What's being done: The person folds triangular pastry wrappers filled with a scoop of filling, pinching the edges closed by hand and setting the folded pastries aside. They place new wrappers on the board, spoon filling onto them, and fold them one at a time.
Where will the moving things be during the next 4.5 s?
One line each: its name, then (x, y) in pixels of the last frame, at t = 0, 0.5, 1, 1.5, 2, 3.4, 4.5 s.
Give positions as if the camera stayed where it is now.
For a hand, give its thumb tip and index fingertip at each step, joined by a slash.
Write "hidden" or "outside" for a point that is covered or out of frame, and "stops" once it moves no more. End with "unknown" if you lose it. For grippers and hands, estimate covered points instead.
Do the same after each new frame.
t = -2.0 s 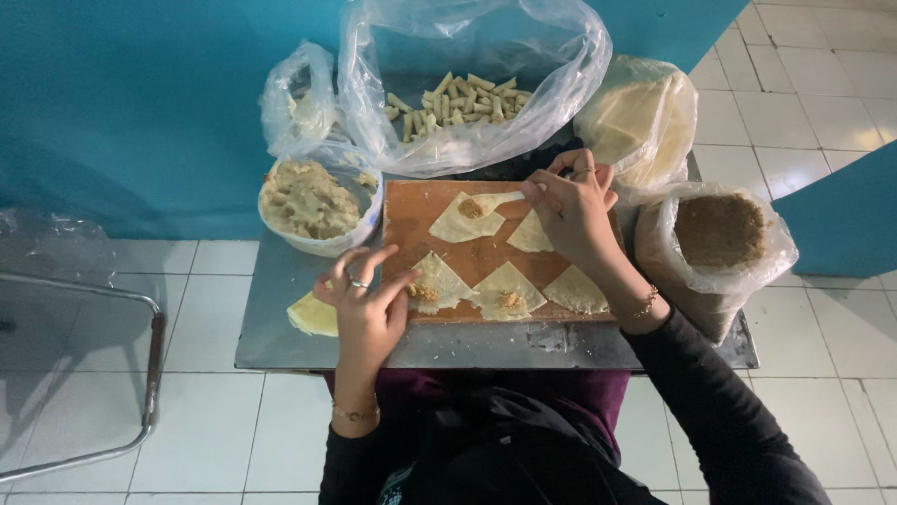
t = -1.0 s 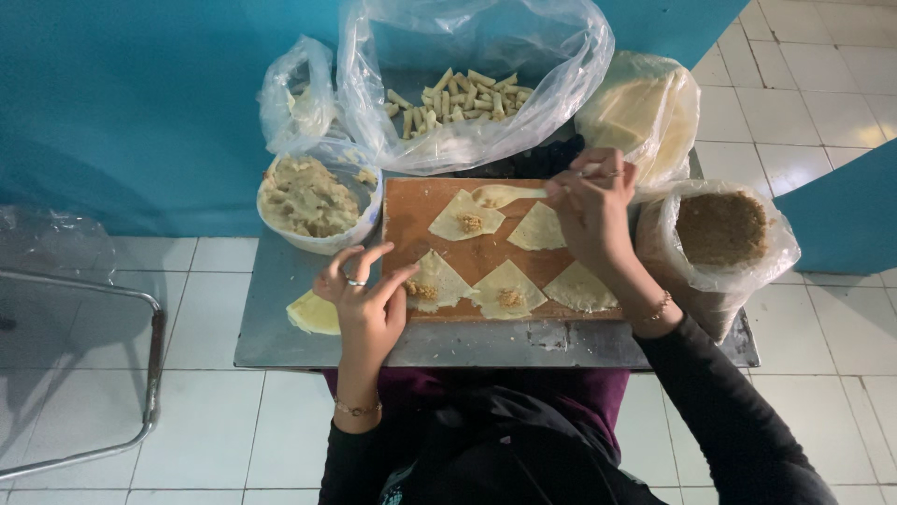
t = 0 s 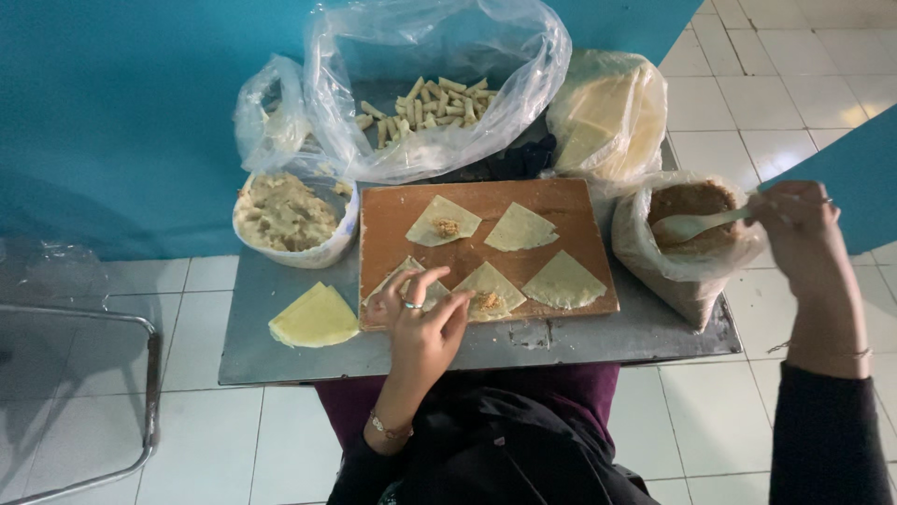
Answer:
pale plastic spoon: (701, 223) (674, 212) (595, 251) (591, 255) (597, 243) (544, 206) (542, 204)
left hand: (461, 308)/(466, 299) (502, 314)/(512, 295) (541, 301)/(561, 278) (540, 306)/(564, 279) (542, 306)/(550, 285) (499, 248)/(515, 233) (481, 280)/(476, 279)
right hand: (744, 192)/(741, 207) (720, 181)/(709, 180) (626, 226)/(623, 219) (620, 236)/(621, 227) (629, 219)/(626, 214) (572, 186)/(573, 181) (571, 185)/(570, 179)

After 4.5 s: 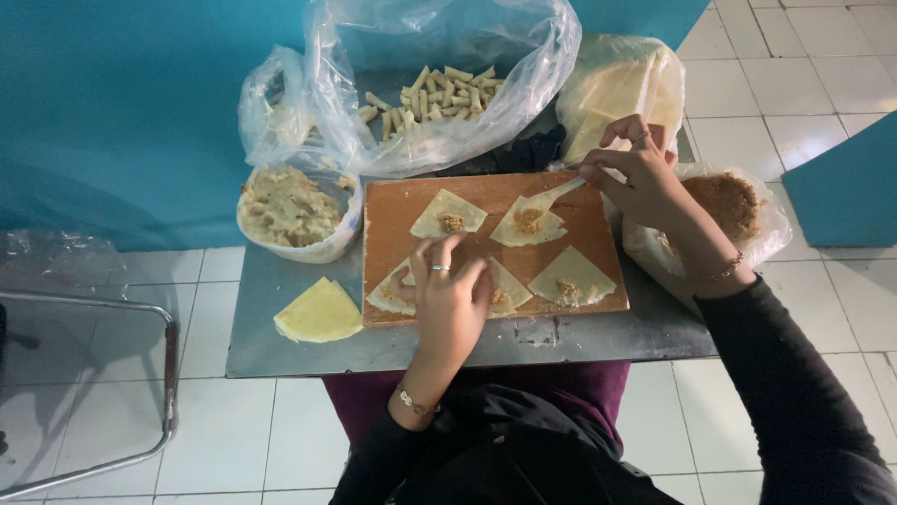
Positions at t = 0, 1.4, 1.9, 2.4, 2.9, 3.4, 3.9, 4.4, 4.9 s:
pale plastic spoon: (551, 196) (719, 207) stops
left hand: (488, 274)/(483, 273) (461, 296)/(456, 283) (468, 281)/(465, 271) (472, 292)/(464, 275) (464, 300)/(446, 284) (478, 296)/(475, 285) (493, 298)/(493, 274) (488, 303)/(488, 287) (492, 310)/(490, 296)
right hand: (581, 176)/(581, 170) (531, 307)/(535, 284) (526, 299)/(532, 287) (526, 298)/(527, 288) (525, 300)/(527, 290) (516, 301)/(519, 291) (513, 294)/(516, 278) (515, 308)/(510, 272) (498, 319)/(509, 281)

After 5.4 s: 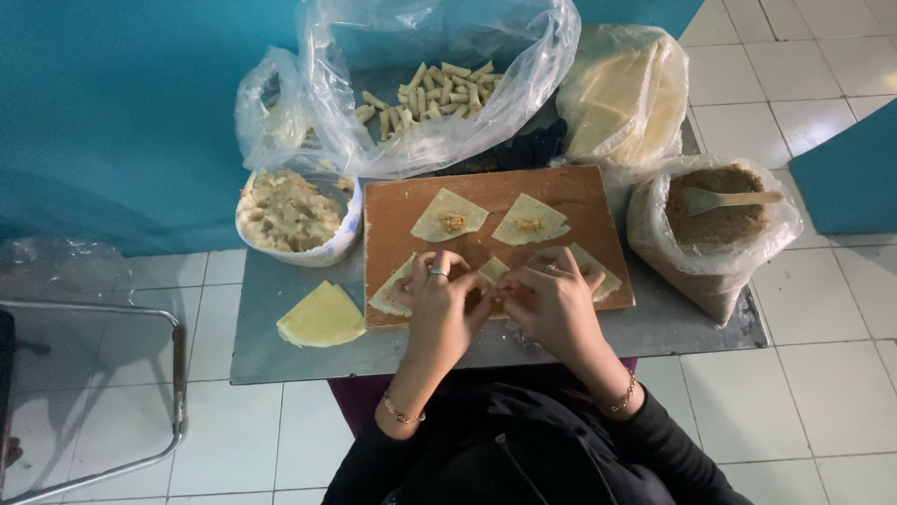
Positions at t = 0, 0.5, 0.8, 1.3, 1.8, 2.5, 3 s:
triangular pastry wrapper with filling: (495, 276) (495, 278) (493, 275) (492, 273) (493, 272) (489, 267) (487, 255)
left hand: (491, 301)/(481, 295) (492, 306)/(485, 295) (497, 304)/(485, 295) (478, 298)/(486, 289) (473, 293)/(484, 282) (475, 278)/(480, 264) (467, 268)/(476, 244)
right hand: (505, 303)/(507, 288) (508, 302)/(506, 283) (501, 313)/(497, 294) (505, 294)/(498, 280) (502, 295)/(497, 279) (509, 286)/(495, 273) (518, 283)/(493, 251)

